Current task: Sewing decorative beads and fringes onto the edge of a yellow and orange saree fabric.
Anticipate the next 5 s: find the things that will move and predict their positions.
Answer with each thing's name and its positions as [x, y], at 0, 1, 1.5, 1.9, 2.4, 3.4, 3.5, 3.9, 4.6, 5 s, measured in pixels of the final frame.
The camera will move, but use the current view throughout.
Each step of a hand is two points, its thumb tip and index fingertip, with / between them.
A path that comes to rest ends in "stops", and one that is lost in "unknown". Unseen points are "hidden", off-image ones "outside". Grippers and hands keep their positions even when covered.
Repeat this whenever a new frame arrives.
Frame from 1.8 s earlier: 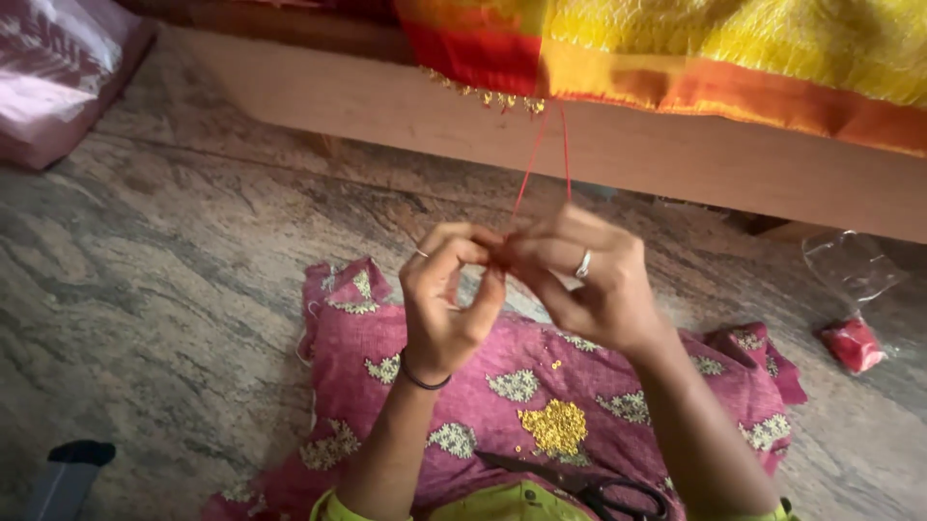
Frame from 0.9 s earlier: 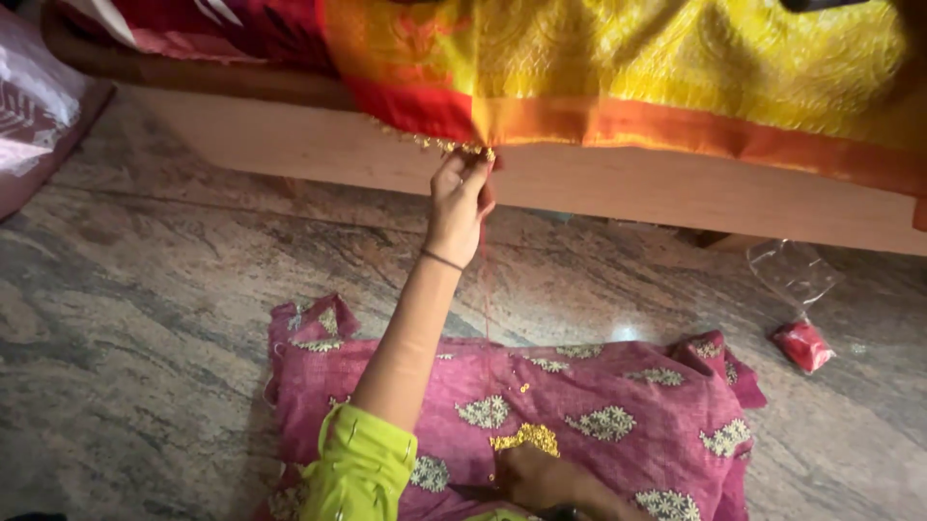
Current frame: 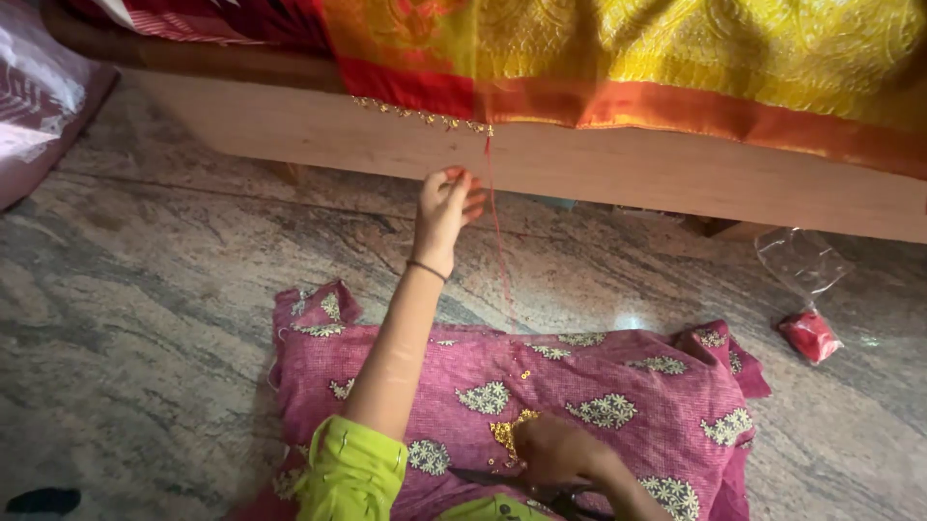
sewing needle: hidden [581, 373] [575, 361] [548, 352] [498, 352] [494, 349] [499, 351] [502, 355] [540, 337] [539, 316]
red thread: [501, 268] [539, 270] [527, 306] [563, 288] [527, 287] [515, 261] [530, 271] [533, 280] [554, 284] [516, 279]
handful of gold ring beads: hidden [508, 452] [475, 432] [484, 358] [477, 339] [474, 344] [476, 344] [483, 343] [491, 341] [495, 350]
left hand: [465, 175]/[464, 171] [510, 461]/[509, 436] [486, 400]/[484, 414] [468, 312]/[510, 298] [450, 293]/[500, 276] [447, 298]/[498, 282] [437, 294]/[500, 279] [416, 293]/[500, 274] [418, 288]/[513, 270] [456, 290]/[544, 291]
right hand: [524, 470]/[526, 466] [591, 363]/[585, 367] [582, 363]/[576, 356] [554, 360]/[555, 351] [508, 360]/[510, 349] [509, 364]/[510, 352] [509, 367]/[514, 358] [512, 371]/[517, 364] [540, 356]/[545, 349] [543, 324]/[573, 308]

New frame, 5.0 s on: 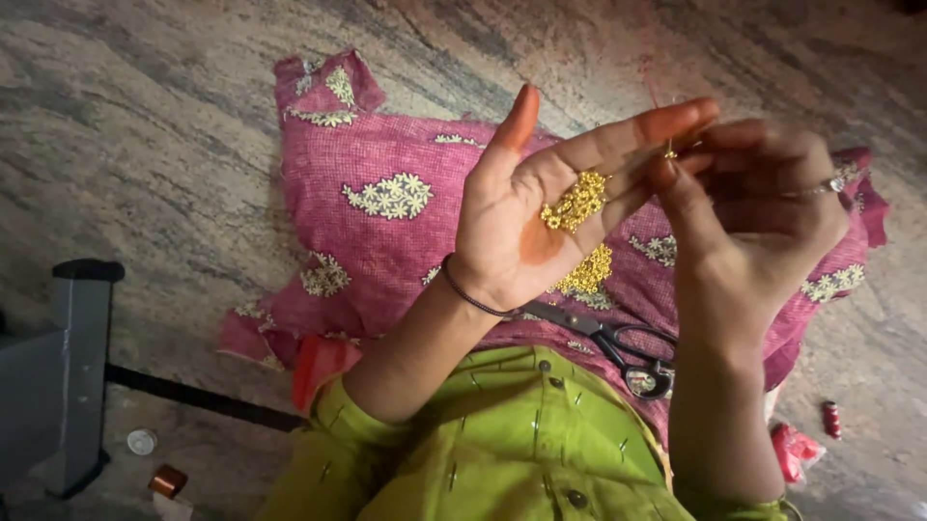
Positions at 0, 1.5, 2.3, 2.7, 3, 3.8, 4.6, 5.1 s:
sewing needle: [671, 149] [649, 138] [647, 118] [628, 124] [618, 127] [618, 130] [558, 109] [509, 103]
red thread: [647, 65] [650, 12] [625, 11] [668, 15] [631, 19] [626, 29] [616, 64] [589, 34]
handful of gold ring beads: [577, 201] [569, 200] [566, 184] [553, 186] [550, 184] [548, 186] [507, 170] [464, 158]
small gold bead: hidden hidden hidden [620, 239] [637, 281] [699, 315] hidden hidden
left hand: [523, 79]/[699, 99] [511, 99]/[647, 108] [501, 82]/[647, 85] [496, 86]/[632, 83] [487, 90]/[617, 81] [493, 91]/[618, 85] [439, 91]/[542, 70] [399, 85]/[496, 63]
right hand: [672, 160]/[743, 142] [648, 209]/[633, 198] [583, 218]/[575, 196] [793, 153]/[652, 148] [835, 162]/[670, 140] [793, 182]/[660, 163] [770, 122]/[759, 123] [681, 130]/[676, 128]

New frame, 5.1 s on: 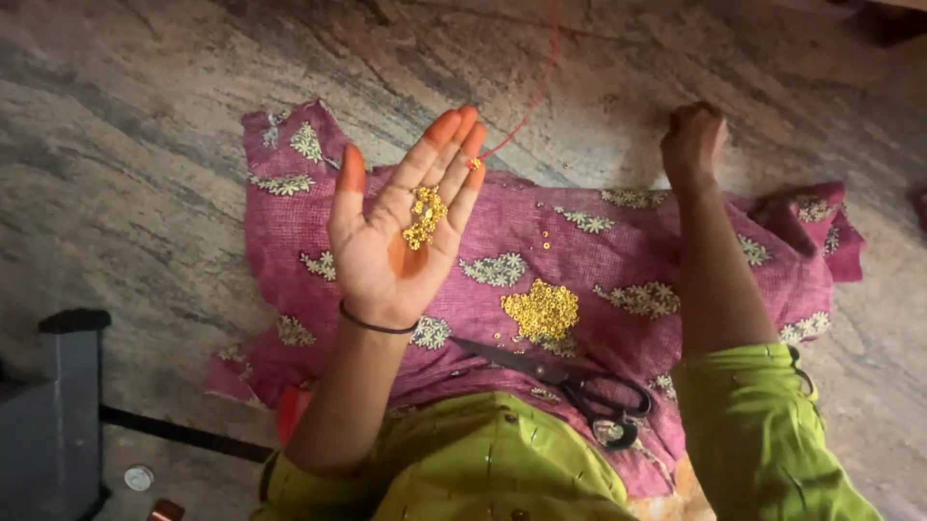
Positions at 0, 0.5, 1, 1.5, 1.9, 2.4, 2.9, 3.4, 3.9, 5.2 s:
sewing needle: [468, 156] [503, 149] [501, 161] [526, 180] [523, 188] [515, 196] [513, 197] [508, 196] [507, 198] [504, 205]
red thread: [549, 80] [547, 74] [575, 77] [593, 136] [618, 157] [576, 172] [550, 178] [562, 183] [538, 178] [582, 185]
handful of gold ring beads: [424, 217] [450, 206] [451, 220] [474, 236] [473, 244] [469, 251] [467, 253] [463, 254] stops
scoop of small gold beads: hidden hidden hidden hidden [593, 290] [587, 305] [585, 293] [601, 323] [586, 310] [580, 283]
left hand: [348, 148]/[451, 115] [377, 125]/[492, 106] [376, 142]/[490, 121] [402, 154]/[515, 137] [405, 166]/[515, 146] [401, 179]/[504, 157] [396, 185]/[501, 161] [391, 184]/[497, 159] [390, 187]/[496, 162] [388, 189]/[492, 166]
right hand: [679, 125]/[674, 122] [561, 196]/[551, 183] [569, 160]/[563, 150] [544, 346]/[560, 288] [582, 299]/[575, 277] [625, 268]/[583, 255] [608, 312]/[600, 252] [623, 338]/[604, 300] [595, 321]/[573, 296] [581, 286]/[569, 273]

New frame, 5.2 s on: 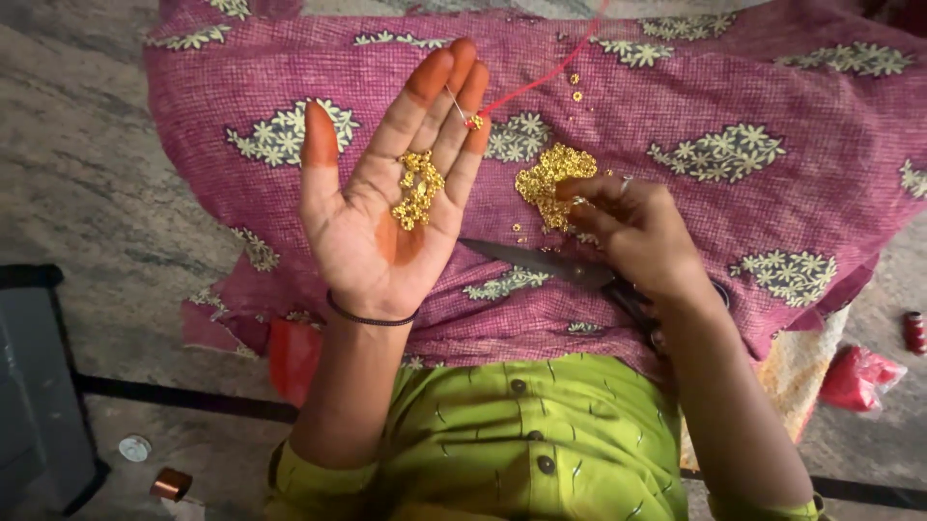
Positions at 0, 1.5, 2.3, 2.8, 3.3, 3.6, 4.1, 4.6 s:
sewing needle: [462, 110] [455, 110] [444, 111] [445, 114] [446, 124] [447, 112] stops
red thread: [559, 68] [572, 39] outside [510, 3] outside [537, 5] [530, 17] [508, 14]
left hand: [308, 107]/[439, 57] [306, 113]/[429, 63] [297, 111]/[424, 64] [297, 122]/[422, 69] [301, 125]/[423, 76] [299, 120]/[422, 72] [307, 122]/[430, 73] [310, 122]/[429, 75]
right hand: [575, 209]/[559, 195] [620, 181]/[604, 176] [557, 199]/[549, 181] [565, 191]/[556, 180] [584, 195]/[585, 196] [603, 178]/[597, 167] [573, 192]/[567, 178] [562, 187]/[555, 174]

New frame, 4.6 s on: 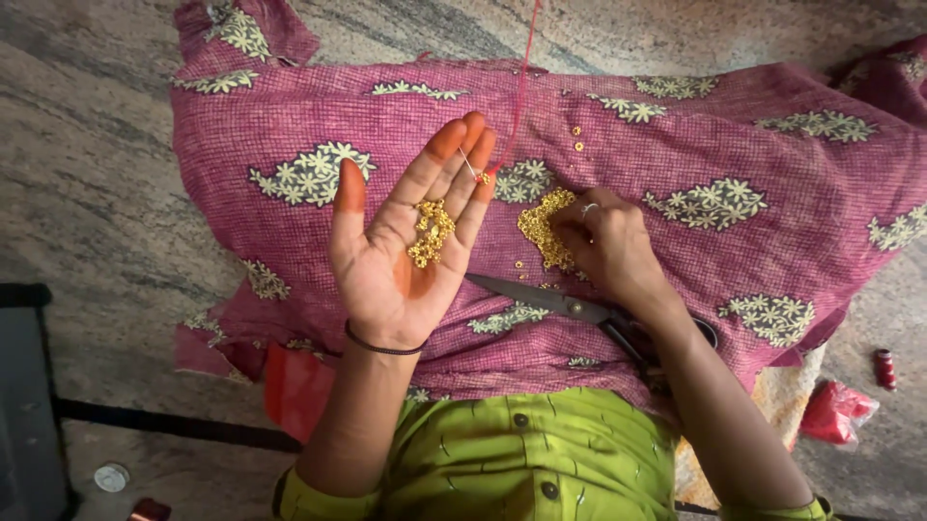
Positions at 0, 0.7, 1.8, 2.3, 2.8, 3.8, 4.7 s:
sewing needle: [471, 165] [517, 247] [503, 268] [502, 258] [501, 249] [499, 239] [499, 226]
red thread: [523, 84] [549, 46] outside outside outside outside outside
handful of gold ring beads: [430, 232] [453, 262] [437, 277] [437, 275] [442, 247] hidden hidden
left hand: [343, 165]/[452, 130] [411, 161]/[524, 217] [393, 177]/[512, 236] [407, 183]/[513, 220] [487, 247]/[520, 210] [492, 233]/[488, 246] [485, 217]/[492, 213]
right hand: [560, 230]/[554, 218] [559, 156]/[552, 143] [541, 216]/[524, 198] [536, 213]/[512, 207] [549, 177]/[530, 155] [557, 181]/[542, 165] [541, 168]/[524, 162]

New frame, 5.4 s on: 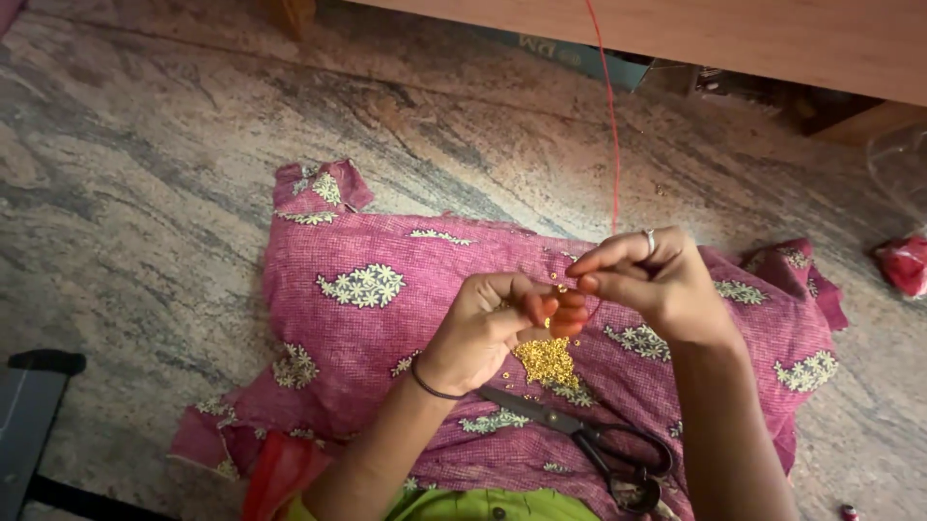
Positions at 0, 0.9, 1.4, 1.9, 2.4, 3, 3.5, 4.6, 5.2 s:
sewing needle: [550, 307] [564, 291] [502, 289] [462, 301] [466, 285] [457, 283] [447, 281] [471, 297] [523, 311]
red thread: [616, 145] [601, 152] [614, 156] [540, 154] [540, 159] [523, 159] [600, 145] [545, 146] [535, 139]
handful of gold ring beads: hidden hidden [470, 318] [438, 328] [442, 312] [436, 310] [425, 310] [443, 328] [486, 350]
left hand: [539, 307]/[543, 313] [553, 290]/[573, 289] [490, 277]/[507, 277] [452, 292]/[468, 292] [456, 277]/[471, 277] [445, 273]/[460, 273] [436, 271]/[450, 271] [458, 288]/[475, 285] [512, 310]/[531, 311]
right hand: [589, 287]/[579, 274] [579, 275]/[572, 272] [688, 185]/[629, 194] [649, 233]/[646, 227] [642, 200]/[635, 195] [530, 331]/[515, 326] [528, 310]/[531, 319] [535, 356]/[536, 343] [536, 319]/[523, 306]

